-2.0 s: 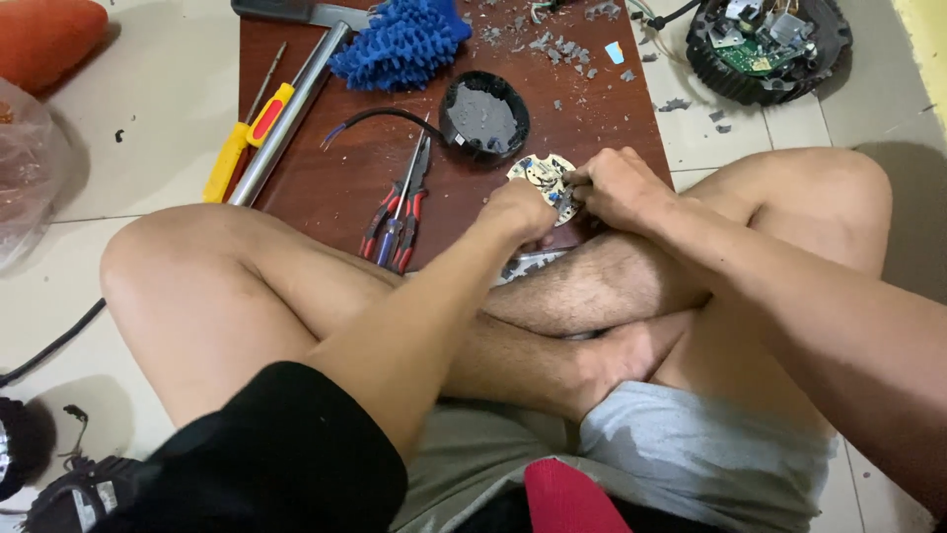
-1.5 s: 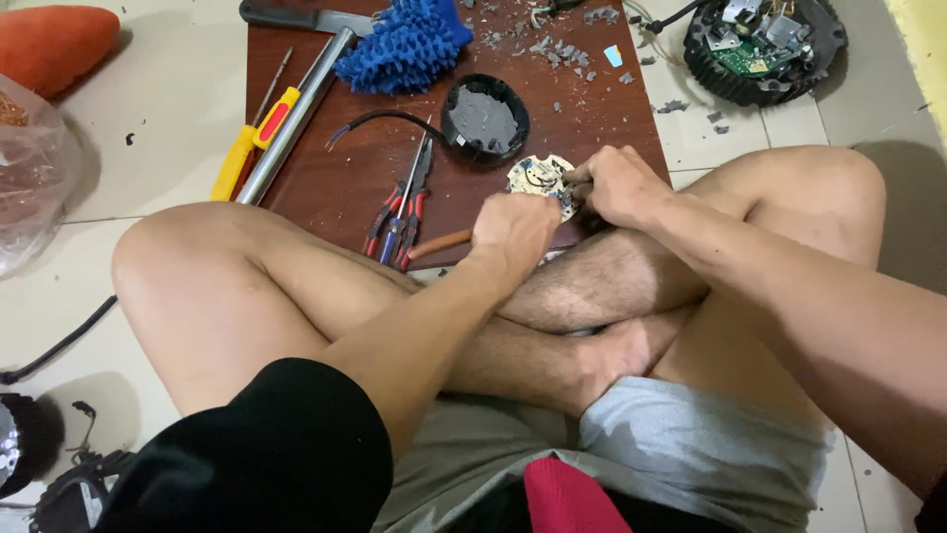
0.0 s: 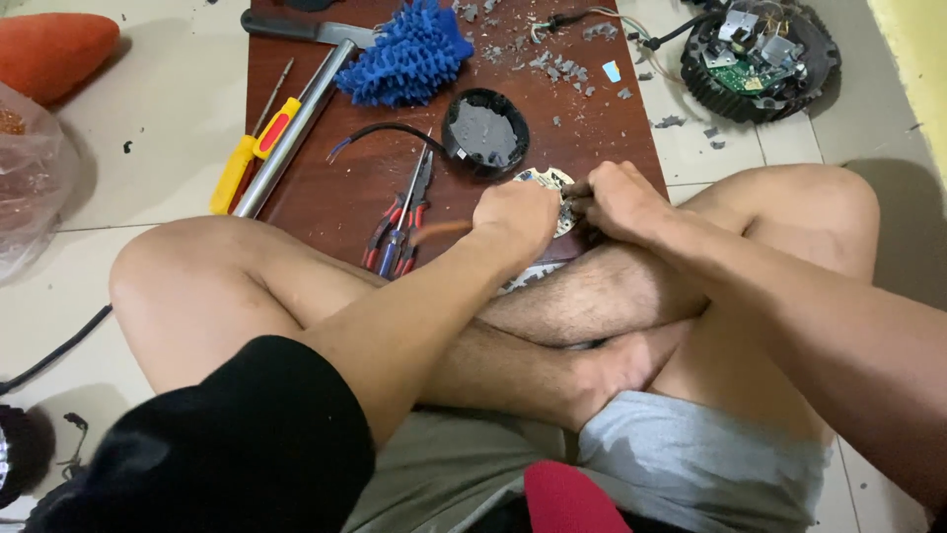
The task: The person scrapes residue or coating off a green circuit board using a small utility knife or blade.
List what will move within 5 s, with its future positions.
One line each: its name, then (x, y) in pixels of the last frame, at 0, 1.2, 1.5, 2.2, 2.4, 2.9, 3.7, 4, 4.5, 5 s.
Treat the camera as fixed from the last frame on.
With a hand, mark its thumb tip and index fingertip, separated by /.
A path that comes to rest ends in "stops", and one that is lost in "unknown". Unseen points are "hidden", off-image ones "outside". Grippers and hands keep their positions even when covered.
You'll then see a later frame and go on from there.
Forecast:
round green and cream circuit board with cable: (549, 195) (560, 214) (556, 226) (559, 233) (559, 229) (560, 229) (560, 228) (561, 230) (560, 224) (551, 224)
small knife with wooden handle: (468, 227) (489, 249) (494, 255) (472, 271) (473, 267) (487, 246) (455, 232) (457, 223) (461, 234) (493, 242)
left hand: (538, 216)/(536, 226) (519, 231)/(503, 226) (524, 243)/(522, 258) (506, 238)/(508, 242) (498, 234)/(498, 238) (506, 223)/(505, 229) (501, 213)/(495, 216) (479, 209)/(479, 215) (500, 215)/(497, 217) (531, 222)/(500, 223)
right hand: (580, 215)/(570, 203) (579, 214)/(595, 205) (578, 236)/(575, 200) (590, 213)/(567, 195) (587, 202)/(563, 193) (602, 219)/(572, 196) (593, 219)/(566, 202) (572, 195)/(560, 190) (595, 209)/(563, 202) (567, 233)/(568, 213)

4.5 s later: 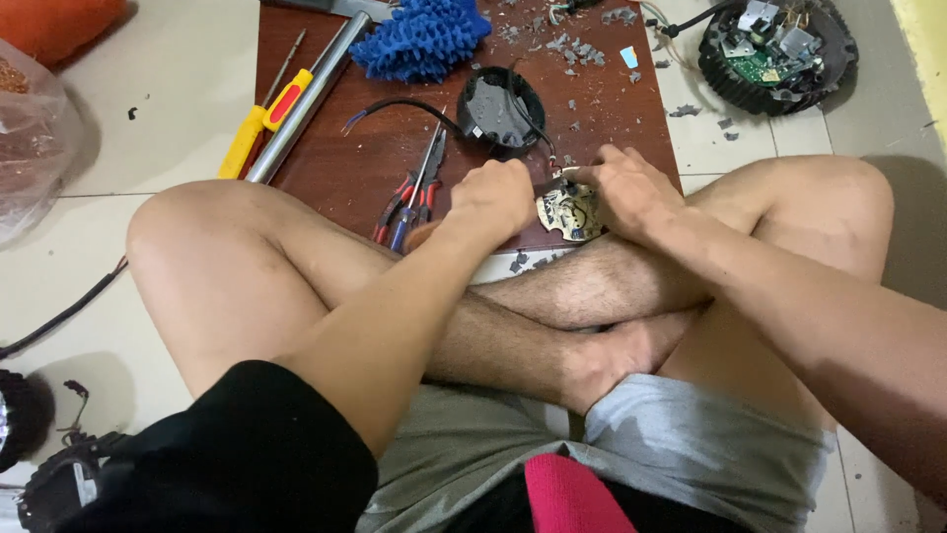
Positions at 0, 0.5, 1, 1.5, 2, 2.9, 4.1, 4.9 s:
round green and cream circuit board with cable: (570, 209) (561, 208) (548, 190) (551, 188) (551, 187) (555, 191) (576, 154) (565, 203)
small knife with wooden handle: (473, 213) (504, 222) (547, 264) (548, 236) (557, 235) (522, 236) (510, 169) (522, 221)
left hand: (514, 194)/(510, 197) (545, 203)/(512, 203) (571, 224)/(586, 244) (571, 219)/(559, 224) (569, 218)/(562, 225) (548, 237)/(542, 246) (528, 160)/(535, 189) (526, 218)/(523, 223)
right hand: (607, 194)/(573, 187) (577, 217)/(579, 198) (590, 203)/(583, 179) (594, 191)/(586, 185) (590, 189)/(583, 186) (592, 190)/(581, 189) (613, 180)/(622, 140) (601, 195)/(602, 203)

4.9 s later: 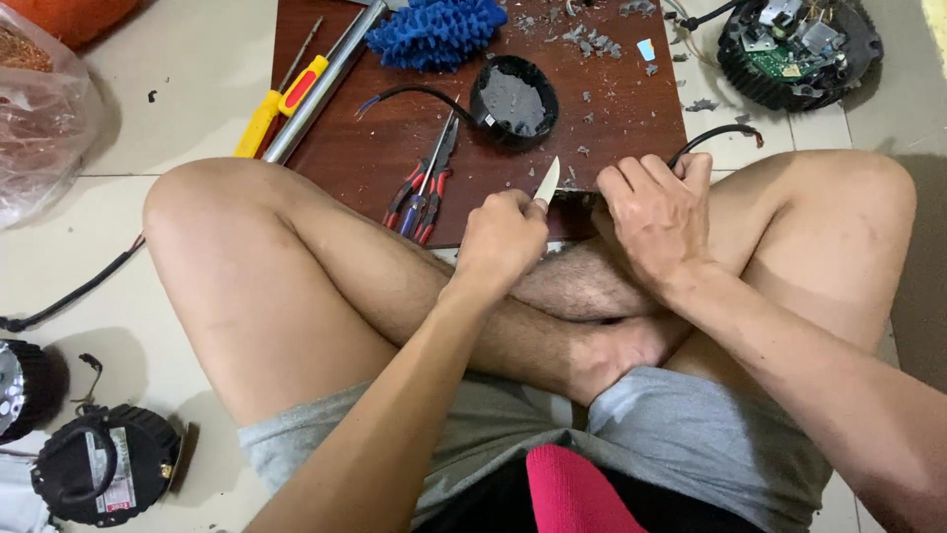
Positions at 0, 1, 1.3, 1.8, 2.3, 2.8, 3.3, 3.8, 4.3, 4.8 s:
small knife with wooden handle: (533, 210) (533, 201) (532, 190) (535, 212) (535, 226) (542, 231) (535, 225) (547, 222) (507, 216) (505, 217)
left hand: (537, 208)/(534, 213) (535, 197)/(529, 204) (536, 196)/(524, 194) (539, 210)/(533, 214) (539, 223)/(536, 227) (547, 227)/(545, 233) (541, 225)/(537, 230) (554, 226)/(553, 232) (514, 212)/(515, 223) (512, 215)/(507, 221)
right hand: (613, 187)/(614, 195) (592, 209)/(603, 191) (602, 211)/(601, 200) (606, 211)/(591, 197) (609, 211)/(603, 218) (613, 211)/(609, 221) (613, 198)/(606, 212) (610, 206)/(598, 211) (607, 208)/(591, 210) (613, 195)/(593, 193)

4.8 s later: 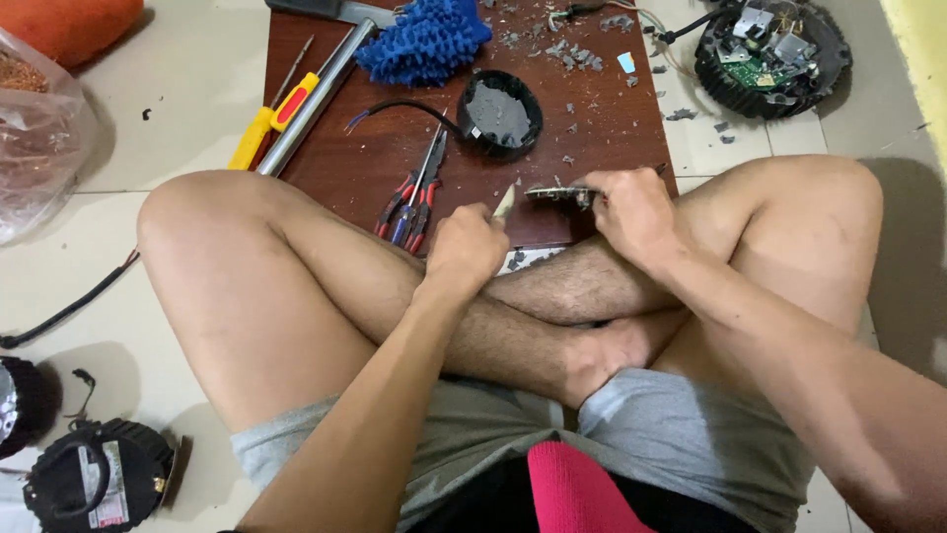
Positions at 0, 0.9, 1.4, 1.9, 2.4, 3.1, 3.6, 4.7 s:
round green and cream circuit board with cable: (562, 194) (568, 189) (562, 187) (558, 193) (556, 194) (546, 214) (544, 207) (538, 221)
small knife with wooden handle: (493, 225) (507, 223) (504, 225) (508, 214) (500, 216) (508, 236) (502, 237) (505, 250)
left hand: (499, 224)/(495, 230) (512, 219)/(515, 225) (507, 225)/(507, 229) (513, 215)/(519, 222) (503, 213)/(502, 222) (507, 245)/(519, 248) (502, 233)/(507, 248) (515, 250)/(519, 265)
right hand: (598, 202)/(579, 200) (602, 194)/(579, 187) (597, 194)/(582, 194) (596, 199)/(591, 200) (594, 204)/(590, 207) (584, 212)/(568, 212) (580, 218)/(564, 203) (570, 206)/(570, 198)

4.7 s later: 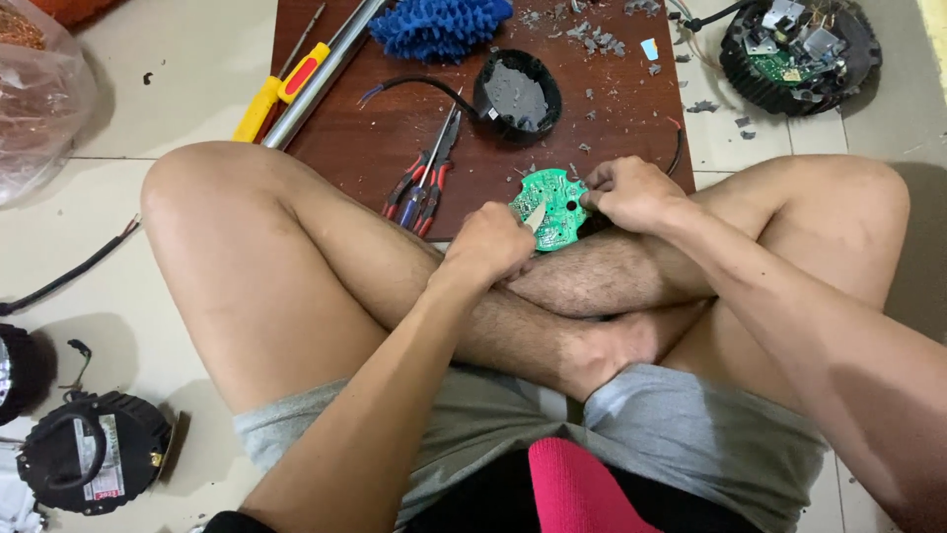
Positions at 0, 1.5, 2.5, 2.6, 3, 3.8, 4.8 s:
round green and cream circuit board with cable: (552, 209) (574, 199) (552, 212) stops
small knife with wooden handle: (518, 237) (520, 230) (502, 246) (508, 237) (503, 245) (500, 252) (501, 257)
left hand: (529, 237)/(530, 253) (510, 237)/(528, 242) (528, 209)/(530, 222) (525, 209)/(527, 224) (524, 201)/(532, 214) (525, 202)/(536, 214) (521, 207)/(524, 215)
right hand: (586, 195)/(585, 186) (584, 149)/(605, 133) (560, 221)/(552, 176) (560, 220)/(552, 176) (558, 219)/(553, 174) (556, 218)/(555, 174) (563, 222)/(556, 170)

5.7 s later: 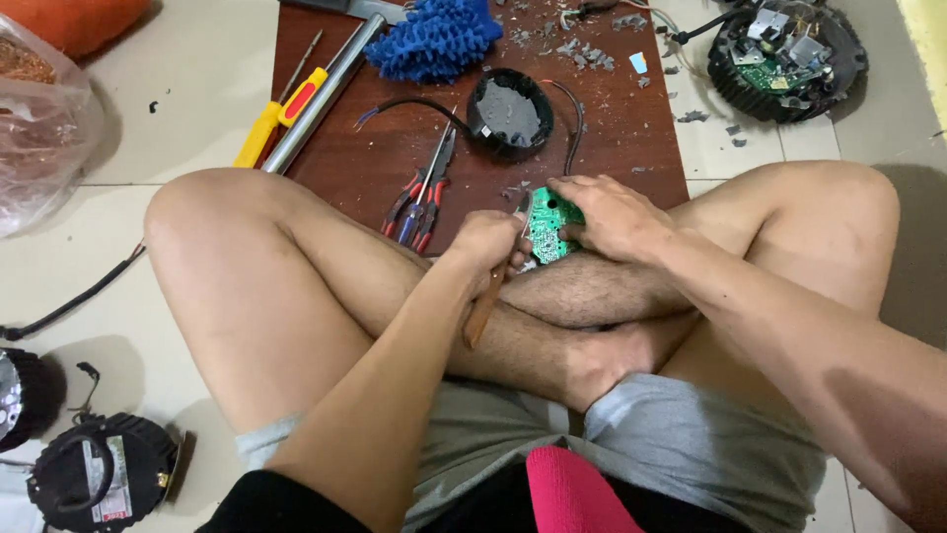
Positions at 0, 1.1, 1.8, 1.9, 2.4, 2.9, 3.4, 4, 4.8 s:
round green and cream circuit board with cable: (552, 225) (564, 199) (561, 200) (562, 201) (563, 200) (559, 199) (558, 194) (545, 174) (549, 220)
small knife with wooden handle: (500, 272) (492, 250) (500, 257) (497, 262) (484, 266) (485, 256) (491, 248) (490, 206) (484, 251)
left hand: (522, 217)/(527, 229) (519, 228)/(506, 229) (524, 232)/(519, 242) (515, 237)/(517, 247) (512, 234)/(518, 244) (513, 238)/(516, 246) (531, 236)/(532, 243) (512, 194)/(509, 217) (513, 245)/(515, 254)
right hand: (558, 234)/(548, 185) (574, 211)/(589, 165) (576, 209)/(590, 168) (577, 212)/(588, 168) (580, 210)/(587, 165) (572, 203)/(577, 161) (573, 197)/(570, 156) (561, 190)/(559, 179) (538, 205)/(559, 187)

